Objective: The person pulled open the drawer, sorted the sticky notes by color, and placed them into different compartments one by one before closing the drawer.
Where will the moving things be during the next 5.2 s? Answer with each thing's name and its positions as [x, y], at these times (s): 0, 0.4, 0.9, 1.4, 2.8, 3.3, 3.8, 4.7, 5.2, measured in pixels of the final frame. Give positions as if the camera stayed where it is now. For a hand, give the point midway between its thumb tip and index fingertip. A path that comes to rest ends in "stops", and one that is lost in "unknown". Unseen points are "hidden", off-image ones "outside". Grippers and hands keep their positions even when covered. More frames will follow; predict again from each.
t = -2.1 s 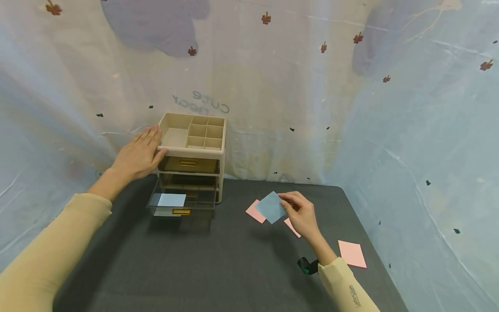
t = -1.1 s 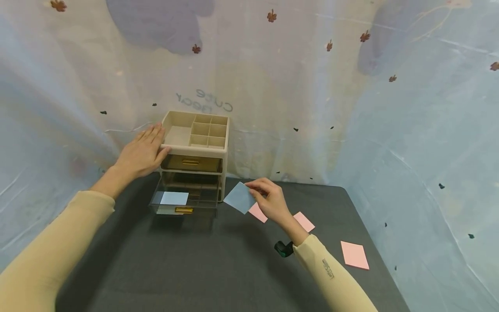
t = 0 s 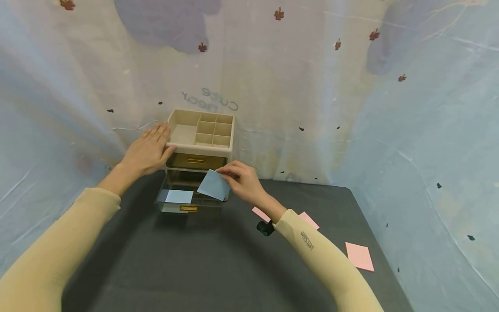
blue sticky note pad: [214, 185] [205, 186] [203, 194] [203, 199] stops
right hand: [215, 175] [203, 177] [198, 186] [196, 193] [198, 193] [198, 195] [198, 196] [198, 190] [201, 188]

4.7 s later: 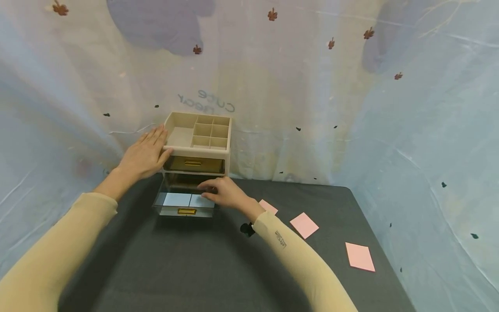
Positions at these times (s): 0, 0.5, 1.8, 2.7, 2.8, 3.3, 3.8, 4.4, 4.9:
right hand: [196, 193] [198, 190] [189, 220] [184, 216] [183, 215] [182, 214] [182, 213] [182, 209] [184, 205]

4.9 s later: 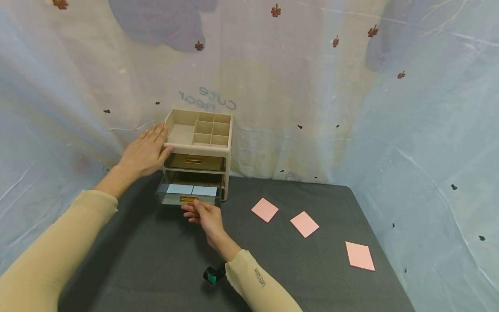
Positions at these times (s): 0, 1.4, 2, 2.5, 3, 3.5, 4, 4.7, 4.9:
translucent drawer with gold handle: [190, 190] [194, 181] stops
right hand: [185, 203] [189, 189] [191, 183] [192, 179] [193, 180] [192, 190] [192, 197] [195, 195] [195, 194]

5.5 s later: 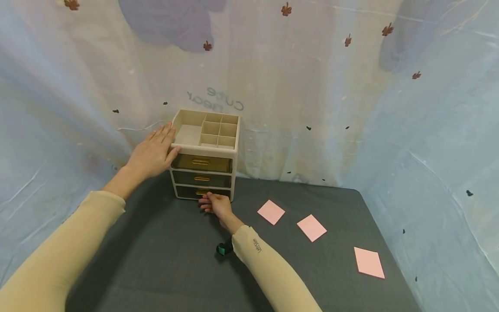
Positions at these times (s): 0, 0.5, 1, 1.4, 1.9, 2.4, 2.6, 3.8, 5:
translucent drawer with gold handle: [203, 192] [202, 194] [201, 195] [200, 197] [200, 200] [198, 204] [198, 206] [197, 212] [198, 212]
right hand: [201, 195] [200, 197] [199, 200] [198, 204] [197, 209] [194, 215] [194, 217] [193, 227] [204, 230]

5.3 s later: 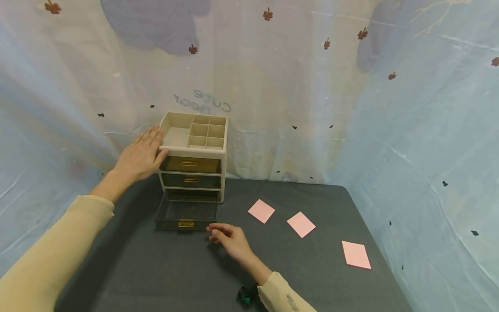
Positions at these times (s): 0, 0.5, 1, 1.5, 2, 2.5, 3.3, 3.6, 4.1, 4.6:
right hand: [207, 229] [233, 218] [258, 207] [269, 203] [269, 207] [263, 211] [262, 212] [263, 211] [265, 207] [263, 206]

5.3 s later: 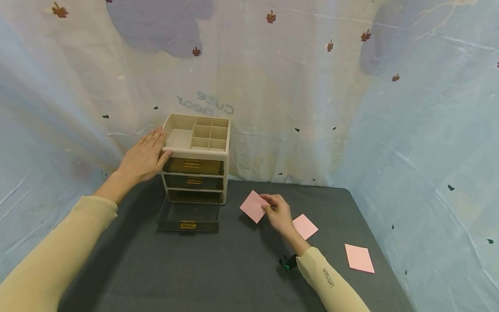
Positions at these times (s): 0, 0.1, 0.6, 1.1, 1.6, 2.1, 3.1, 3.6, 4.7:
pink sticky note pad: [254, 206] [252, 205] [239, 201] [223, 199] [209, 201] [196, 204] [178, 212] stops
right hand: [258, 201] [256, 200] [242, 195] [227, 193] [211, 194] [196, 197] [176, 207] [172, 211] [178, 208]

